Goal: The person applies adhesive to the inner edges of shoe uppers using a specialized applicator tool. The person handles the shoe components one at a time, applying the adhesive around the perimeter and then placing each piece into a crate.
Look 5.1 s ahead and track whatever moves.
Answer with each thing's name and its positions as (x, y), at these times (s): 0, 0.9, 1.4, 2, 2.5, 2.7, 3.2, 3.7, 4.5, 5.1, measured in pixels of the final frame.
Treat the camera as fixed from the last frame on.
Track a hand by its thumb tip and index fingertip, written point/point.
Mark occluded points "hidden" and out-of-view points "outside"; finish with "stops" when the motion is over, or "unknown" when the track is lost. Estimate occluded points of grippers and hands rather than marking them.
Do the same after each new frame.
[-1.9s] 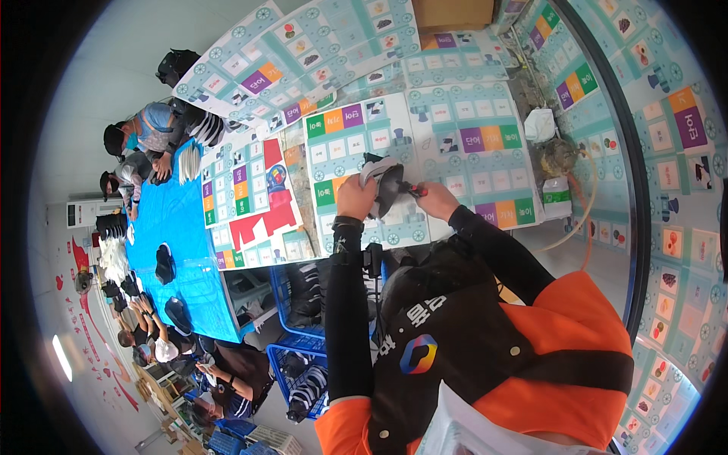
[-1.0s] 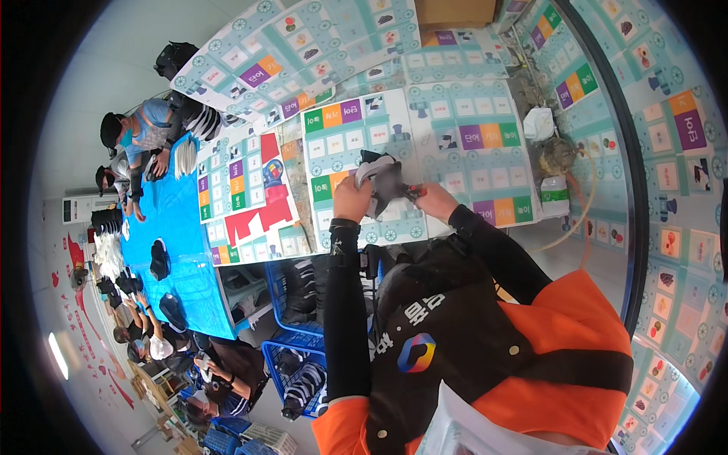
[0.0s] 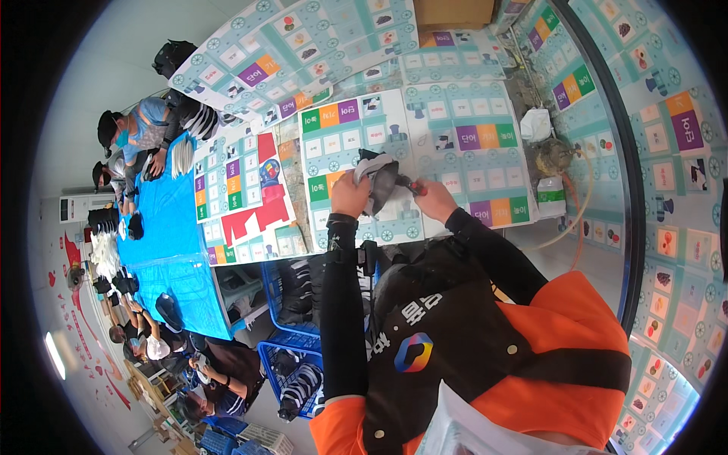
adhesive spray gun: (413, 187) (419, 185) (429, 181) (445, 161) (449, 167) stops
black shoe upper with gray lining: (378, 181) (379, 180) (363, 187) (160, 284) hidden hidden hidden hidden hidden (153, 281)
stack of black shoe uppers: hidden hidden hidden (334, 288) (334, 288) (334, 288) (334, 288) (332, 285) (332, 289) (267, 305)
left hand: (367, 175)/(360, 174) (369, 174)/(361, 174) (355, 210)/(349, 217) (200, 315)/(195, 328) (382, 330)/(384, 334) (385, 346)/(390, 347) (350, 330)/(359, 337) (337, 312)/(347, 324) (329, 315)/(333, 316) (235, 316)/(232, 315)
right hand: (417, 192)/(417, 190) (424, 190)/(424, 189) (428, 188)/(422, 178) (444, 174)/(441, 166) (373, 258)/(370, 253) (357, 275)/(356, 271) (328, 271)/(328, 266) (325, 260)/(322, 247) (324, 272)/(323, 264) (315, 305)/(314, 296)

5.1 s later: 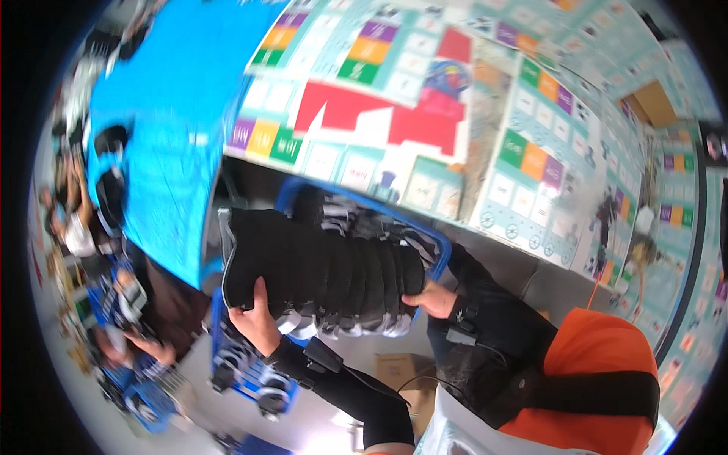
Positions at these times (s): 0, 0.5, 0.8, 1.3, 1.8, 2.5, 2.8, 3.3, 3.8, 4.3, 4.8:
stack of black shoe uppers: (324, 276) (448, 110) (429, 83) (459, 84) (438, 91) (434, 84) stops
black shoe upper with gray lining: hidden hidden hidden (381, 182) (380, 231) (561, 277) (572, 270) (569, 260) (583, 254) (577, 231) (589, 215)
left hand: (256, 280)/(243, 272) (503, 47)/(468, 11) (468, 57)/(454, 35) (375, 209)/(384, 214) (370, 250)/(384, 246) (552, 304)/(558, 278) (568, 275)/(567, 265) (565, 248)/(562, 247) (565, 211)/(556, 212) (560, 201)/(552, 193) (586, 179)/(579, 173)
right hand: (401, 300)/(393, 282) (428, 235)/(411, 209) (390, 241)/(378, 240) (461, 196)/(452, 153) (426, 189)/(415, 156) (573, 271)/(581, 256) (585, 265)/(593, 255) (582, 245)/(580, 240) (603, 249)/(616, 224) (610, 209)/(600, 199) (616, 205)/(610, 196)

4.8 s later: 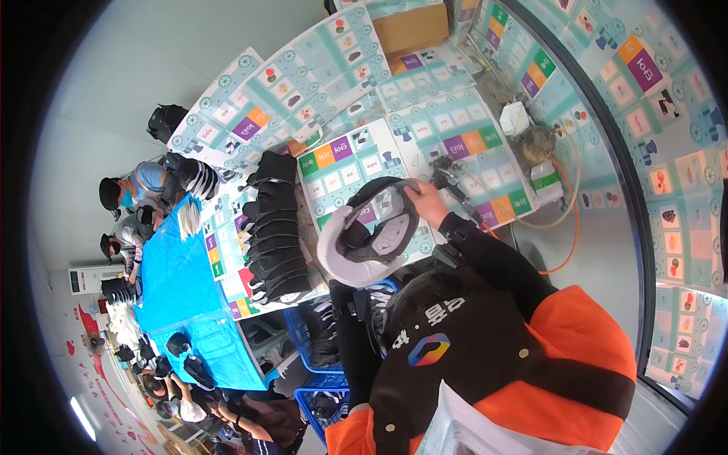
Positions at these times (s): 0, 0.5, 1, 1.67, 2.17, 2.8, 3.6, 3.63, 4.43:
adhesive spray gun: (446, 177) (446, 177) (448, 170) (416, 212) (413, 208) (412, 214) (417, 208) (417, 210) (421, 201)
black shoe upper with gray lining: (370, 231) (371, 213) (374, 209) (375, 211) (373, 213) (372, 215) (374, 214) stops
left hand: (322, 234)/(337, 220) (351, 217)/(338, 216) (373, 219)/(363, 195) (373, 216)/(367, 201) (370, 220)/(363, 205) (369, 223)/(358, 211) (369, 220)/(358, 208) (369, 220)/(357, 207) (374, 210)/(365, 195)
right hand: (406, 187)/(403, 183) (402, 208)/(398, 206) (454, 188)/(456, 175) (424, 216)/(424, 218) (419, 212)/(418, 213) (421, 219)/(415, 216) (423, 213)/(420, 211) (423, 214)/(420, 211) (428, 210)/(427, 207)

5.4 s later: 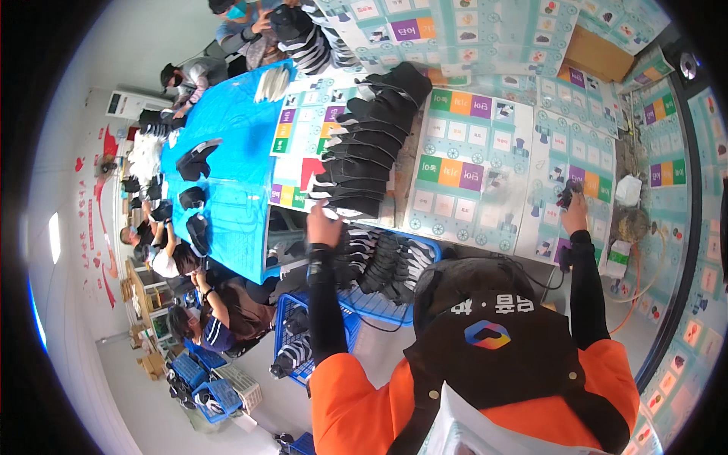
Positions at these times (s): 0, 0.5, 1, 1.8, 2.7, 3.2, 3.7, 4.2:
adhesive spray gun: (570, 193) (568, 203) (568, 203) (568, 203) (568, 203) (567, 195) (537, 207) (526, 214)
black shoe upper with gray lining: (347, 207) (347, 212) (448, 210) (475, 228) (472, 188) (496, 189) stops
left hand: (336, 217)/(321, 203) (345, 218)/(347, 207) (425, 218)/(422, 200) (454, 220)/(451, 219) (447, 189)/(432, 166) (491, 179)/(486, 169) stops
right hand: (565, 209)/(573, 191) (522, 216)/(521, 209) (465, 215)/(464, 197) (489, 213)/(489, 212) (519, 180)/(520, 173) (564, 210)/(571, 200) (534, 219)/(531, 206) (522, 224)/(520, 222)

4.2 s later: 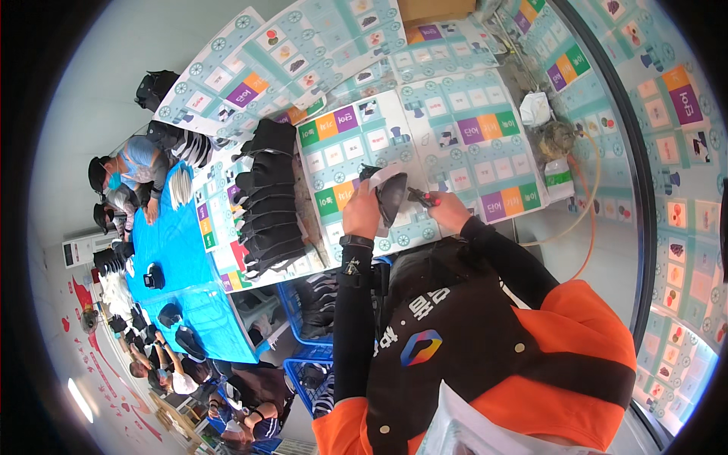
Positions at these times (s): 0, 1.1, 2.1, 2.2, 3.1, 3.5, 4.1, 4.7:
adhesive spray gun: (424, 199) (415, 212) (426, 192) (426, 191) (416, 212) (485, 154) (471, 157) (474, 164)
black shoe upper with gray lining: (386, 195) (375, 200) (388, 194) (389, 194) (376, 199) (265, 286) (117, 291) (117, 291)
left hand: (374, 190)/(366, 182) (366, 202)/(358, 192) (374, 184)/(369, 177) (374, 185)/(369, 177) (363, 190)/(357, 183) (288, 275)/(278, 275) (281, 259)/(274, 247) (273, 266)/(272, 261)
right hand: (430, 209)/(428, 206) (426, 219)/(420, 208) (435, 200)/(432, 196) (435, 200)/(433, 196) (424, 221)/(417, 216) (479, 169)/(482, 157) (467, 181)/(464, 173) (461, 193)/(458, 186)

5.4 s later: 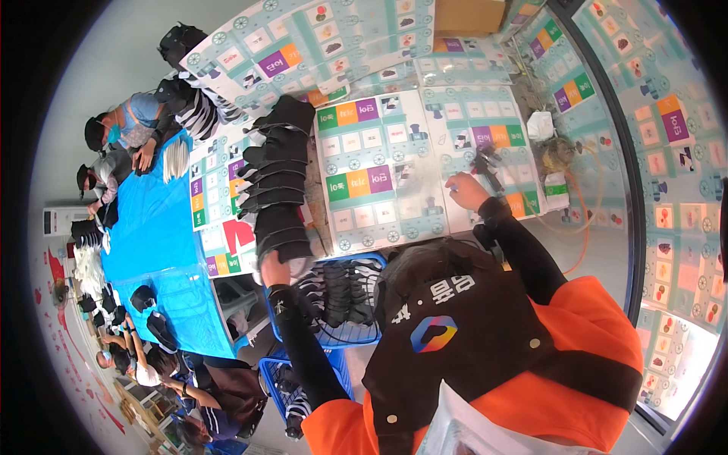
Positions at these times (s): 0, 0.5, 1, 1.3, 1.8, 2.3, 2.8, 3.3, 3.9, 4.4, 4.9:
adhesive spray gun: (485, 166) (485, 166) (485, 166) (485, 166) (485, 166) (485, 166) (485, 166) (487, 162) (437, 177) (438, 178) (431, 191)
black shoe upper with gray lining: (286, 250) (326, 248) (382, 229) (389, 228) (388, 231) (384, 210) (393, 171) (404, 167) stops
left hand: (282, 261)/(277, 254) (320, 259)/(312, 252) (365, 230)/(356, 218) (371, 233)/(365, 222) (365, 227)/(363, 227) (364, 185)/(363, 180) (375, 161)/(356, 146) (395, 168)/(389, 163) (388, 168)/(383, 159) (387, 172)/(381, 163) (387, 171)/(380, 165)
right hand: (452, 192)/(449, 186) (417, 207)/(412, 203) (396, 209)/(393, 203) (400, 212)/(400, 208) (397, 206)/(399, 206) (393, 188)/(380, 173) (428, 167)/(424, 156) (485, 178)/(491, 165) (435, 184)/(434, 185) (436, 185)/(432, 184) (434, 200)/(430, 200)

